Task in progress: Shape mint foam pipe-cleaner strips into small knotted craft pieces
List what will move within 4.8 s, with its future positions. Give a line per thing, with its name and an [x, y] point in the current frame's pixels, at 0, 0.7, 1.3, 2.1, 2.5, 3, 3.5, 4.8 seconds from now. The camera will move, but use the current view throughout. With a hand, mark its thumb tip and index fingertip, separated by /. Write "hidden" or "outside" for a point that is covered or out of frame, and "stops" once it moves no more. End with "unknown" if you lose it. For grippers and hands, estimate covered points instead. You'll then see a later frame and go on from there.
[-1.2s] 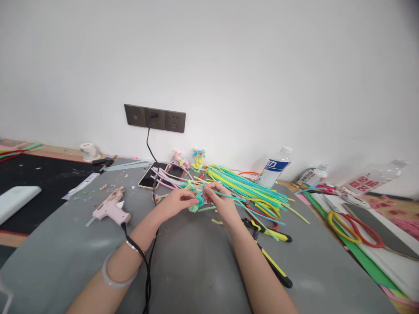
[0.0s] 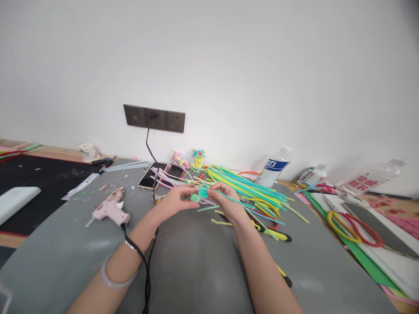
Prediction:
mint knotted pipe-cleaner ball: [195, 198] [193, 193] [194, 191] [194, 190] [193, 189] [194, 189] [193, 187] hidden
left hand: [202, 206]/[204, 194] [202, 200]/[200, 190] [198, 196]/[202, 187] [200, 196]/[203, 184] [199, 189]/[200, 185] [200, 191]/[202, 185] [196, 186]/[202, 185] [195, 187]/[202, 183]
right hand: [206, 190]/[212, 191] [203, 190]/[208, 194] [203, 188]/[210, 192] [203, 187]/[209, 192] [197, 191]/[206, 193] [204, 186]/[206, 187] [199, 192]/[203, 190] [197, 191]/[201, 198]

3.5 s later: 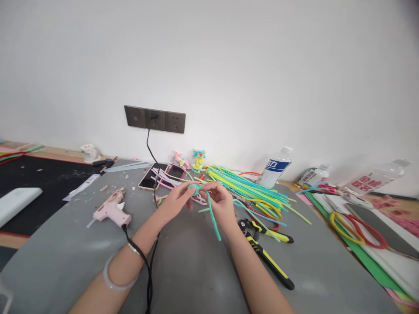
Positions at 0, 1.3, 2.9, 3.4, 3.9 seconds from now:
pink hot glue gun: [112, 210] [112, 210] [112, 210] [107, 208] [200, 171]
coiled teal pipe cleaner: [198, 188] [198, 194] [192, 214] stops
left hand: [197, 187]/[202, 186] [195, 188]/[203, 184] [190, 189]/[192, 182] stops
right hand: [199, 193]/[204, 191] [198, 192]/[202, 198] [195, 189]/[197, 197] [116, 219]/[121, 199] [197, 176]/[189, 181]

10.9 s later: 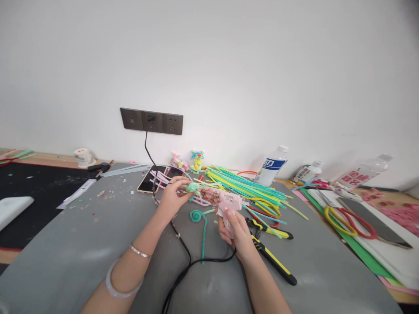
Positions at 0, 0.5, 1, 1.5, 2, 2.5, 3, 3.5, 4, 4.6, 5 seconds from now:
pink hot glue gun: [225, 201] [225, 202] [228, 200] [228, 201] [224, 202] [227, 201] [237, 201] [229, 202] [228, 202] [228, 202] [238, 195]
right hand: [227, 209]/[216, 215] [227, 208]/[217, 215] [228, 207]/[218, 213] [228, 208]/[217, 215] [226, 209]/[217, 217] [227, 208]/[216, 212] [235, 209]/[222, 210] [229, 209]/[215, 212] [228, 209]/[217, 215] [228, 209]/[216, 214] [236, 203]/[223, 201]

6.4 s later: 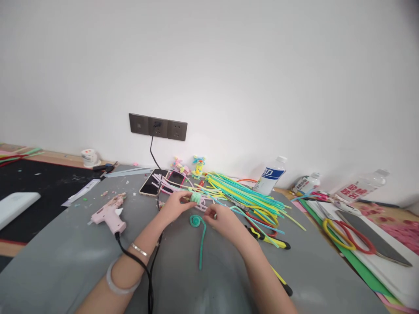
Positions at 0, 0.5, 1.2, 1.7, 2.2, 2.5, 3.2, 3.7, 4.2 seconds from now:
coiled teal pipe cleaner: [196, 221] [203, 213] [213, 205] [214, 205] [211, 205] [211, 205] [209, 205] [207, 203] [204, 201]
mint knotted pipe-cleaner ball: [196, 198] [198, 199] [199, 215] [197, 211] stops
left hand: [199, 205]/[198, 199] [197, 208]/[197, 201] [195, 227]/[200, 220] [189, 208]/[195, 206] [192, 207]/[193, 209] [193, 210]/[193, 209] [190, 200]/[192, 204] [190, 200]/[192, 202] [192, 194]/[193, 199]
right hand: [204, 219]/[204, 220] [203, 212]/[208, 213] [212, 201]/[214, 203] [212, 198]/[214, 202] [210, 198]/[212, 202] [210, 198]/[212, 202] [208, 197]/[207, 199] [208, 196]/[207, 199] [205, 195]/[204, 197]

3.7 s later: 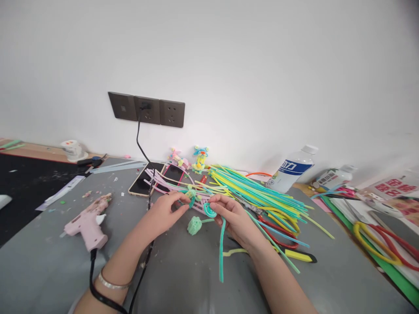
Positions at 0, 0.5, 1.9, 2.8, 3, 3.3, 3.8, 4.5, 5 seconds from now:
coiled teal pipe cleaner: [209, 210] [205, 207] [197, 209] [196, 209] [197, 211] [197, 212] [196, 215] [204, 207] [201, 210]
left hand: [187, 204]/[190, 206] [190, 198]/[192, 202] [196, 206]/[191, 214] [196, 208]/[185, 217] [200, 210]/[186, 218] [199, 210]/[187, 219] [200, 215]/[188, 224] [199, 214]/[202, 214] [199, 212]/[196, 219]
right hand: [210, 202]/[209, 203] [207, 202]/[205, 201] [204, 206]/[208, 217] [205, 208]/[203, 210] [201, 209]/[207, 216] [200, 212]/[207, 219] [195, 217]/[200, 219] [203, 207]/[205, 211] [198, 212]/[203, 219]

